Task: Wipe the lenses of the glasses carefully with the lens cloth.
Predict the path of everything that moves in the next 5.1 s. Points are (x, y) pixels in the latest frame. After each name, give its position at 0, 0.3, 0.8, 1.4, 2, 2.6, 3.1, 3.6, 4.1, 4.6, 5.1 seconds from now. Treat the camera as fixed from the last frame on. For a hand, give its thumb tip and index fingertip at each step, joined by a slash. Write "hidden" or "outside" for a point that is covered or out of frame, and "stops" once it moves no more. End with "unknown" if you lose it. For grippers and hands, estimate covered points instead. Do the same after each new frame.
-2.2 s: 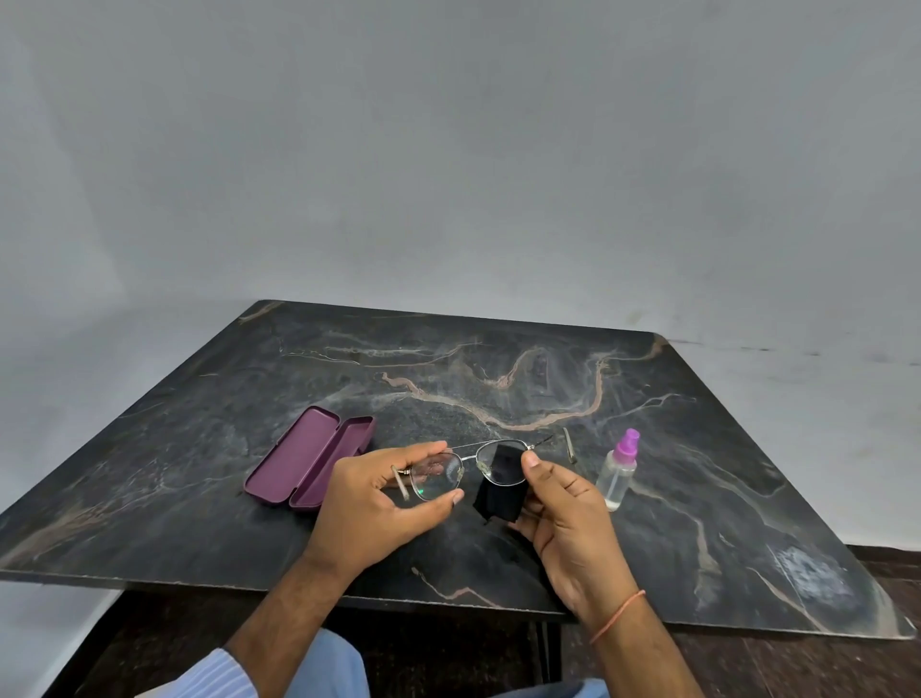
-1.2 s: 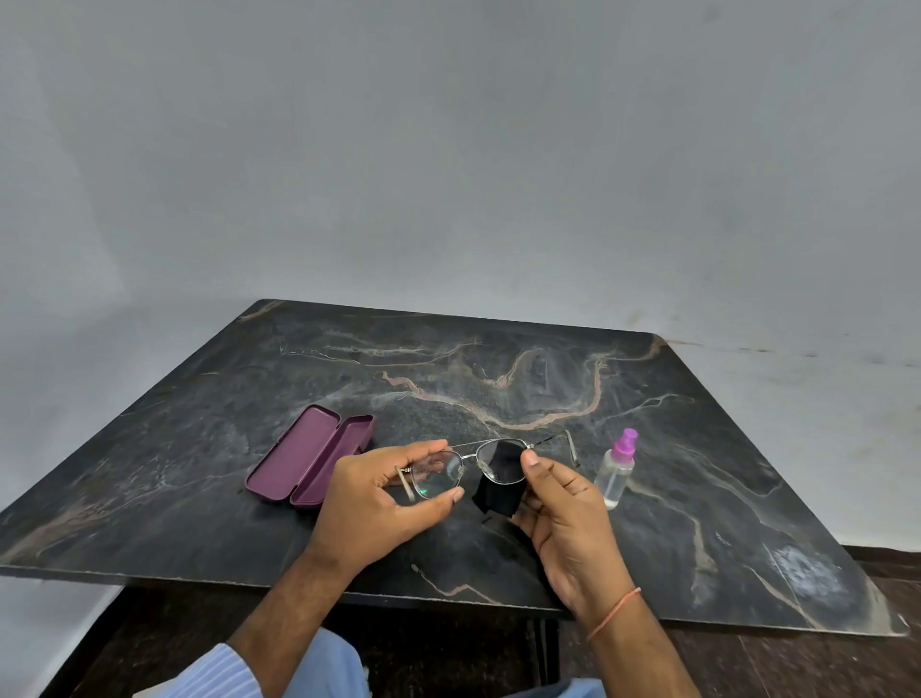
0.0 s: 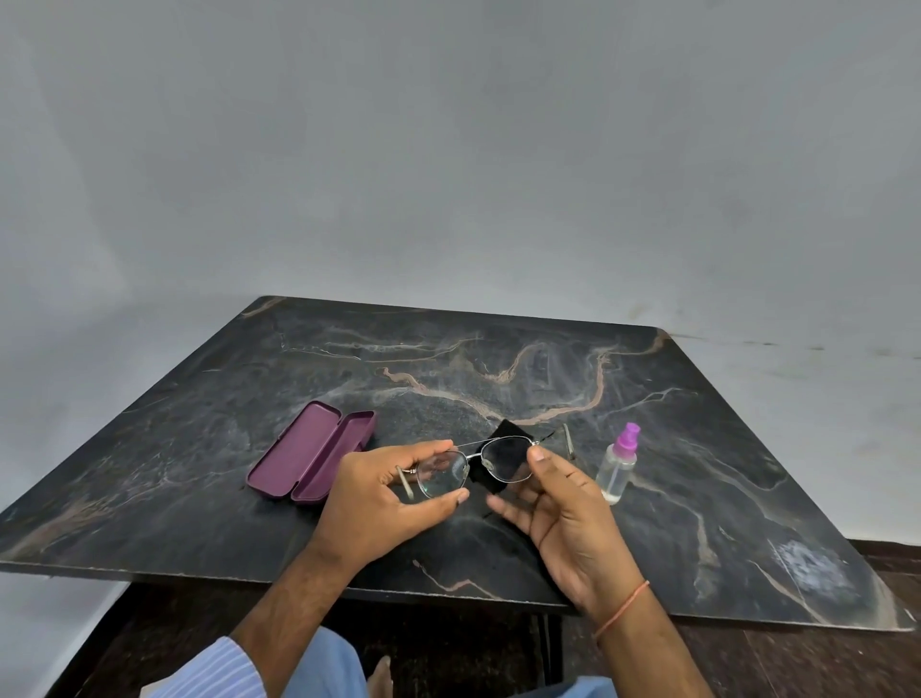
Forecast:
metal-framed glasses: (475, 456) (474, 449) (482, 450) (481, 442) (478, 433) (478, 432) (479, 434) (477, 431) (479, 434) (478, 436) (457, 417)
black lens cloth: (499, 456) (504, 473) (515, 470) (502, 459) (438, 453) (456, 449) (438, 458) (452, 451) (445, 451) (450, 448) (478, 456)
left hand: (462, 494)/(447, 437) (459, 486)/(447, 424) (457, 492)/(443, 419) (455, 483)/(442, 423) (448, 475)/(433, 414) (453, 473)/(438, 418) (451, 475)/(436, 414) (452, 474)/(436, 420) (452, 474)/(438, 419) (452, 476)/(439, 424) (438, 462)/(421, 409)
right hand: (525, 457)/(509, 457) (522, 451)/(506, 459) (526, 448)/(511, 455) (533, 440)/(507, 445) (469, 451)/(443, 464) (489, 447)/(457, 444) (474, 448)/(451, 459) (475, 458)/(458, 458) (457, 470)/(462, 460) (461, 468)/(466, 459) (477, 470)/(477, 454)

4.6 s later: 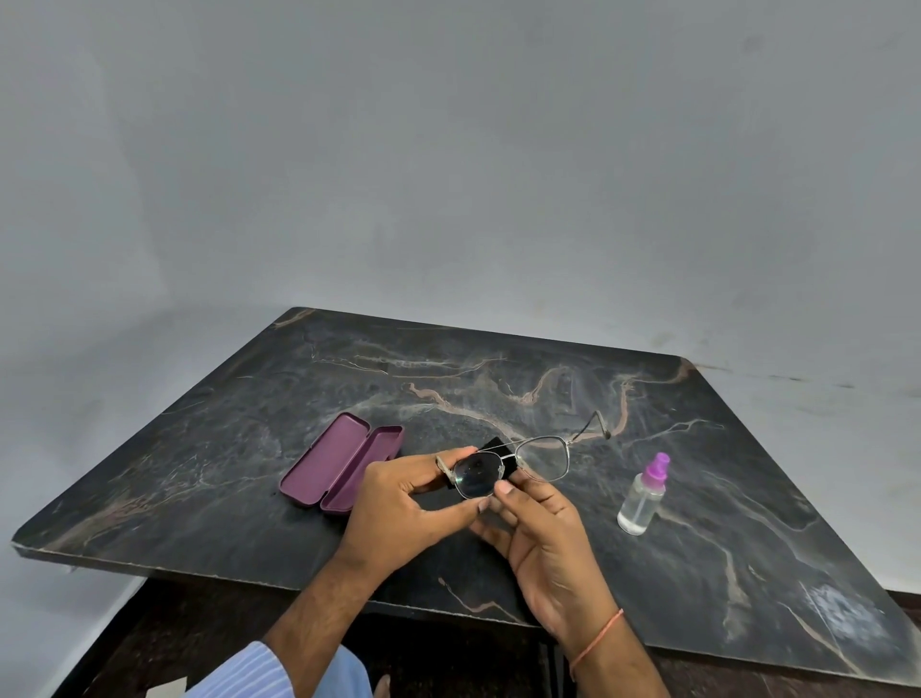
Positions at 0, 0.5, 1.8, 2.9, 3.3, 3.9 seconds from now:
metal-framed glasses: (508, 458) (488, 437) (453, 467) (467, 482) stops
black lens cloth: (481, 468) (506, 478) (480, 493) (486, 479) (486, 478) (476, 482)
left hand: (479, 496)/(469, 443) (467, 481)/(452, 427) (468, 469)/(465, 443) (473, 490)/(469, 454) (474, 490)/(471, 451) (468, 492)/(463, 457)
right hand: (491, 489)/(497, 480) (506, 492)/(506, 476) (492, 482)/(479, 489) (493, 491)/(478, 481) (495, 490)/(483, 471) (488, 495)/(473, 478)

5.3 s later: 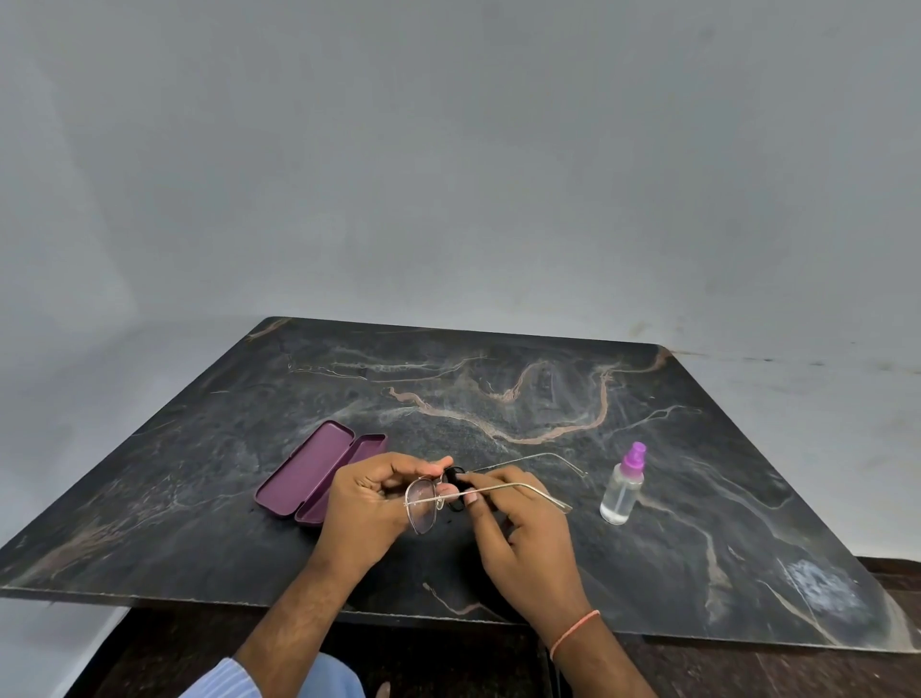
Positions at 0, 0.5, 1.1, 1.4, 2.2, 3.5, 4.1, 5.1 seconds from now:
metal-framed glasses: (443, 491) (444, 493) (444, 490) (436, 484) (446, 494) (445, 492) (423, 466) (456, 451)
black lens cloth: (456, 485) (458, 487) (459, 487) (454, 490) (457, 486) (466, 492) (478, 502) (483, 478)
left hand: (448, 493)/(441, 460) (452, 497)/(445, 463) (452, 494)/(444, 462) (444, 485)/(439, 458) (452, 494)/(448, 462) (456, 489)/(447, 461) (437, 460)/(423, 444) (438, 472)/(423, 416)
right hand: (473, 491)/(458, 485) (474, 493)/(459, 479) (478, 492)/(467, 485) (466, 497)/(454, 500) (472, 491)/(458, 475) (468, 496)/(459, 482) (489, 482)/(476, 486) (494, 463)/(482, 469)

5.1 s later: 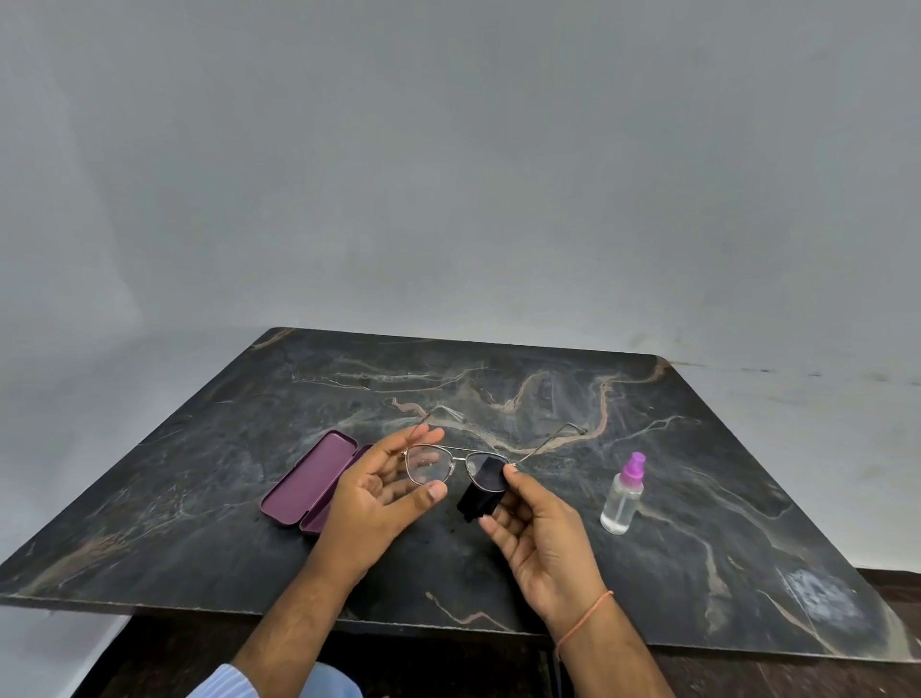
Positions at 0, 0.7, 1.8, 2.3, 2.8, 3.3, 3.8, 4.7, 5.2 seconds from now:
metal-framed glasses: (459, 461) (471, 465) (479, 469) (481, 464) (480, 464) (478, 463) (477, 463) (480, 467) (451, 446)
black lens cloth: (485, 488) (499, 484) (499, 483) (438, 482) (444, 479) (449, 472) (446, 475) (445, 492) (467, 491)
left hand: (442, 482)/(426, 426) (448, 500)/(434, 436) (463, 513)/(448, 452) (459, 506)/(444, 442) (463, 506)/(447, 445) (458, 505)/(443, 448) (462, 503)/(444, 449) (462, 502)/(447, 450) (447, 485)/(423, 432)
right hand: (496, 473)/(484, 479) (516, 470)/(498, 463) (528, 466)/(502, 470) (485, 475)/(452, 489) (488, 477)/(460, 484) (476, 490)/(461, 489) (469, 501)/(459, 491) (466, 491)/(460, 499) (483, 484)/(474, 488)

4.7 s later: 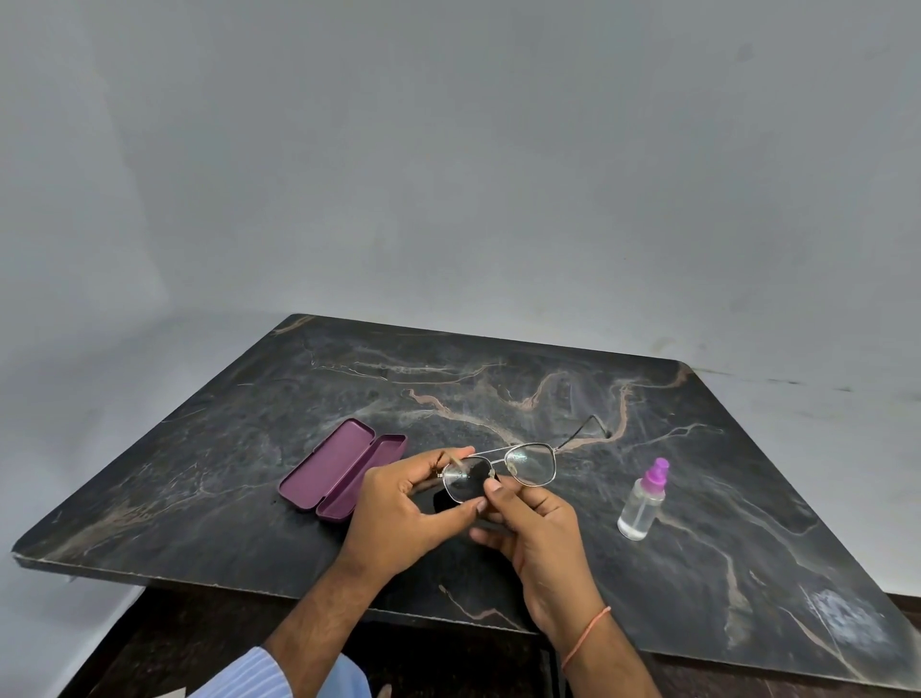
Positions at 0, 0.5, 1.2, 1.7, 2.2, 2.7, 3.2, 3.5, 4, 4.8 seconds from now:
metal-framed glasses: (499, 463) (471, 441) (483, 455) (484, 459) (487, 459) (480, 471) stops
black lens cloth: (463, 486) (485, 486) (476, 463) (474, 467) (476, 466) (477, 485) (484, 481) (478, 482) (482, 483) (484, 468)
left hand: (479, 497)/(466, 445) (465, 479)/(443, 425) (462, 489)/(462, 437) (463, 492)/(461, 440) (463, 492)/(459, 439) (469, 505)/(460, 445) stops
right hand: (485, 486)/(478, 494) (502, 480)/(492, 484) (471, 487)/(466, 467) (469, 489)/(464, 469) (472, 488)/(468, 468) (487, 490)/(479, 491) (492, 490)/(478, 490) (486, 495)/(473, 494) (490, 491)/(477, 495) (480, 482)/(469, 478)

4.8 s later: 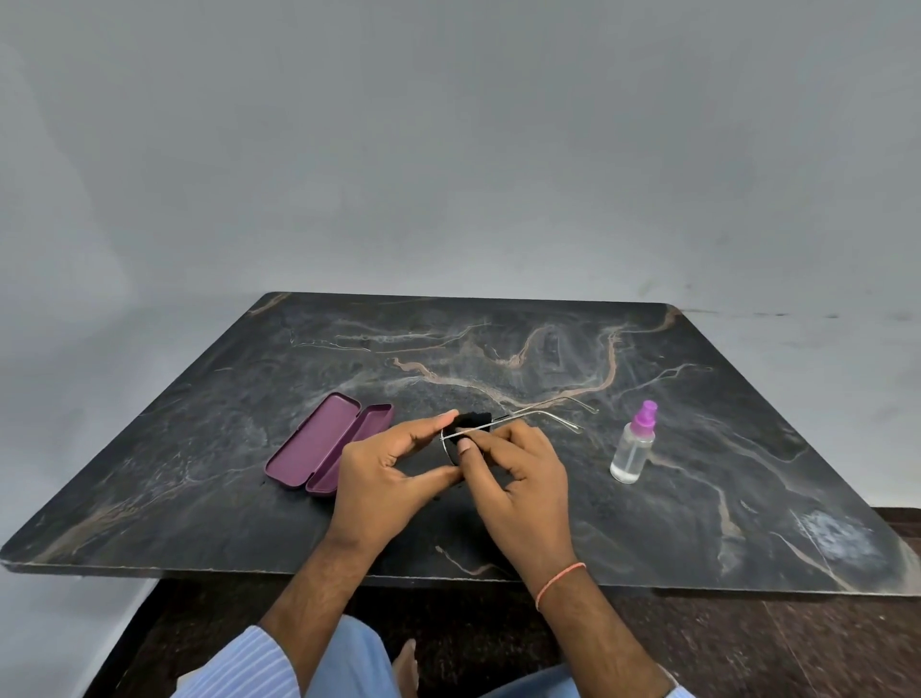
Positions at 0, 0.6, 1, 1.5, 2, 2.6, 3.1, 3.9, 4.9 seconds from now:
metal-framed glasses: (468, 430) (469, 433) (468, 433) (467, 432) (468, 431) (445, 404) (483, 422) (495, 420) (495, 423)
black lens cloth: (469, 427) (469, 442) (468, 443) (463, 433) (464, 427) (526, 432) (505, 432) (470, 436) (462, 451)
left hand: (458, 470)/(445, 408) (460, 471)/(448, 411) (460, 471)/(449, 410) (460, 470)/(448, 409) (460, 468)/(446, 407) (440, 437)/(414, 389) (462, 454)/(440, 404) (475, 464)/(448, 405) (468, 460)/(441, 406)
right hand: (466, 442)/(455, 439) (474, 448)/(466, 456) (475, 449)/(469, 461) (470, 448)/(459, 446) (467, 445)/(456, 443) (542, 425)/(528, 429) (535, 421)/(516, 416) (503, 428)/(485, 440) (475, 468)/(465, 441)

